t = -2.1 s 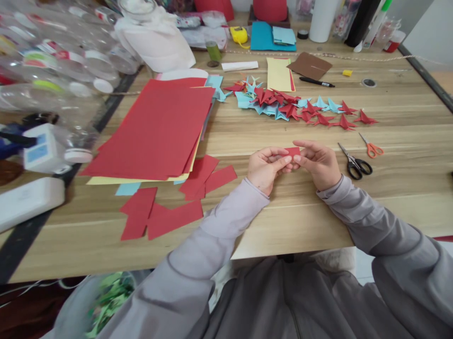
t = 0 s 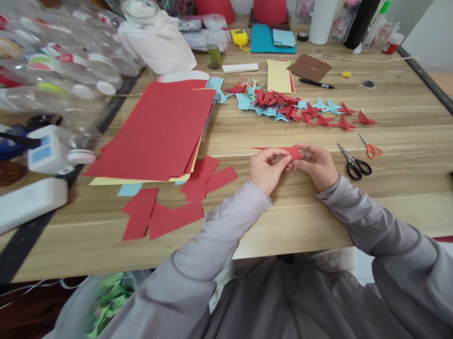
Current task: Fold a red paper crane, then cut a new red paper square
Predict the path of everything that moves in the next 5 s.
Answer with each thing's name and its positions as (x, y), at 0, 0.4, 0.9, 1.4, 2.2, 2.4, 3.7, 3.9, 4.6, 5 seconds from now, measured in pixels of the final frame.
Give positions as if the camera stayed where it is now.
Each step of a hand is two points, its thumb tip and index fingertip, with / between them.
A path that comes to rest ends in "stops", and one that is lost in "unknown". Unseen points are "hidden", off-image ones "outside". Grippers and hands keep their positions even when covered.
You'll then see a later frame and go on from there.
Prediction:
small folded red paper model: (291, 153) (290, 151) (288, 150) (300, 147) (300, 147) (300, 146) (311, 156) (308, 165) stops
left hand: (296, 156)/(290, 156) (297, 158)/(289, 155) (296, 157)/(285, 137) (292, 156)/(289, 153) (292, 153)/(286, 151) (290, 152)/(285, 151) (292, 159)/(295, 157) (298, 158)/(293, 157) (293, 161)/(292, 167) (292, 162)/(292, 166)
right hand: (290, 163)/(293, 148) (293, 155)/(294, 154) (296, 153)/(299, 160) (312, 136)/(313, 151) (291, 158)/(293, 158) (290, 158)/(292, 157) (310, 168)/(310, 165) (313, 178)/(308, 170) (314, 174)/(302, 168) (316, 172)/(303, 166)

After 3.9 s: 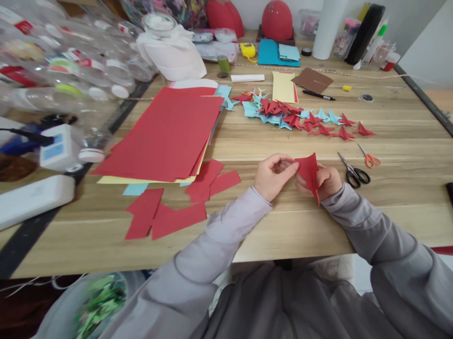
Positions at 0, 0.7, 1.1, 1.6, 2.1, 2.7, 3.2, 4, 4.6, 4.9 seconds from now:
small folded red paper model: (309, 172) (308, 169) (309, 169) (309, 169) (307, 169) (300, 186) (299, 184) (313, 166) (312, 168) (299, 171)
left hand: (300, 165)/(295, 163) (295, 168)/(294, 173) (294, 168)/(294, 172) (296, 163)/(290, 171) (292, 166)/(292, 170) (300, 172)/(303, 170) (297, 168)/(302, 168) (293, 158)/(289, 169) (294, 158)/(291, 158) (287, 156)/(285, 155)
right hand: (314, 184)/(309, 177) (315, 181)/(303, 174) (317, 179)/(304, 173) (316, 179)/(299, 171) (317, 179)/(301, 173) (308, 190)/(302, 189) (308, 188)/(299, 188) (317, 174)/(314, 172) (300, 170)/(304, 164) (300, 178)/(299, 177)

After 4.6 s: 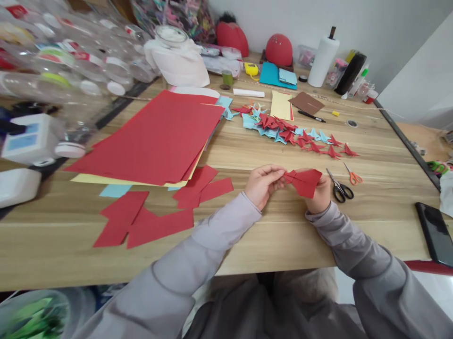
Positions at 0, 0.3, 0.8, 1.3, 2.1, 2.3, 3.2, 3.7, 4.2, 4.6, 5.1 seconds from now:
small folded red paper model: (304, 181) (292, 183) (283, 180) (286, 151) (279, 118) (276, 123) stops
large red paper sheet: (156, 141) (156, 141) (156, 141) (156, 141) (156, 141) (156, 141) (156, 141) (167, 135) (166, 138) (174, 135) (266, 184)
left hand: (288, 171)/(285, 171) (281, 169)/(279, 167) (272, 166)/(272, 162) (261, 159)/(260, 156) (260, 163)/(260, 162) (260, 163)/(259, 162) (199, 164)/(193, 160) (195, 163)/(189, 165) (189, 162)/(187, 170) (195, 166)/(192, 175) (263, 221)/(253, 231)
right hand: (292, 182)/(296, 177) (292, 190)/(291, 189) (290, 192)/(287, 194) (296, 161)/(293, 162) (287, 116)/(287, 118) (297, 115)/(296, 121) (305, 170)/(302, 173) (305, 170)/(302, 173) (308, 169)/(305, 171) (309, 169)/(307, 170) (285, 201)/(275, 199)

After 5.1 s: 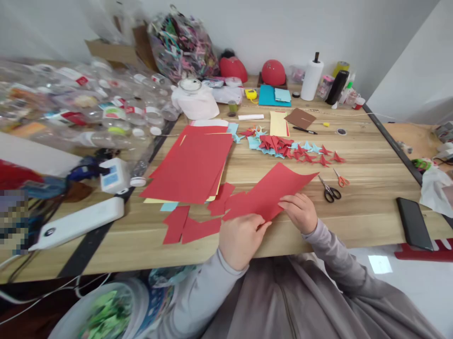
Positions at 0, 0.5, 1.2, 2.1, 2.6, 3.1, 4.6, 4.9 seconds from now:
large red paper sheet: (269, 195) (282, 222) (285, 202) (293, 205) (289, 203) (290, 209) (280, 198) (282, 199)
large red paper sheet: (269, 195) (281, 222) (285, 203) (241, 179) (197, 179) (193, 176) stops
left hand: (269, 220)/(263, 228) (250, 207)/(250, 203) (258, 205)/(258, 213) (206, 187)/(206, 180) (163, 180)/(162, 172) unknown
right hand: (284, 205)/(277, 204) (313, 210)/(310, 210) (311, 211)/(314, 212) (314, 206)/(310, 204) (311, 206)/(312, 199) (315, 204)/(313, 200) (311, 197)/(313, 200) (312, 197)/(314, 200)

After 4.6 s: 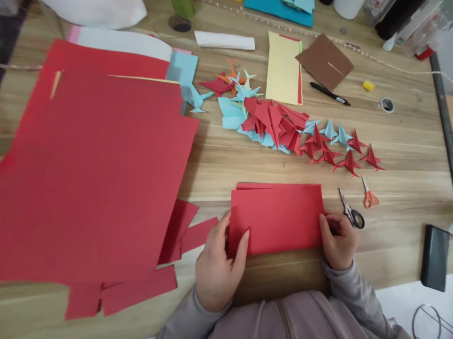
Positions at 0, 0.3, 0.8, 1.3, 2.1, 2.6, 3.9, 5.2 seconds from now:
large red paper sheet: (277, 219) (280, 217) (286, 218) (287, 217) (281, 218) (275, 218) (273, 217) (286, 217)
left hand: (244, 234)/(231, 212) (280, 258)/(281, 225) (282, 259)/(285, 218) (281, 259)/(283, 217) (278, 256)/(279, 216) (278, 255)/(277, 217) (276, 252)/(276, 218) (280, 259)/(281, 213)
right hand: (321, 218)/(323, 220) (322, 217)/(324, 219) (323, 217)/(328, 218) (322, 217)/(327, 218) (322, 218)/(327, 216) (322, 217)/(319, 213) (306, 217)/(311, 195) (300, 226)/(304, 199)

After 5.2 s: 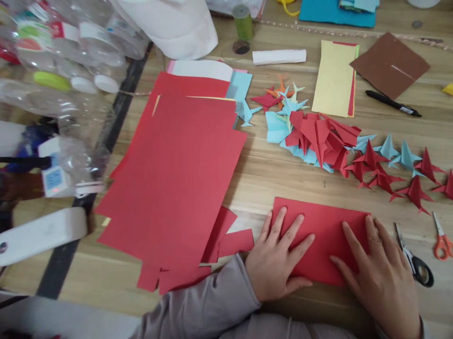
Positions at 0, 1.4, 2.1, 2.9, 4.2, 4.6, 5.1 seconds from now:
large red paper sheet: (321, 241) (311, 241) (310, 240) (308, 239) (309, 240) (318, 241) (320, 241)
left hand: (310, 289)/(315, 236) (307, 284)/(311, 238) (306, 285)/(310, 238) (306, 279)/(311, 237) (307, 277)/(311, 237) (310, 281)/(316, 236) (315, 287)/(316, 235)
right hand: (336, 255)/(344, 225) (333, 256)/(341, 225) (331, 260)/(340, 227) (326, 262)/(341, 224) unknown

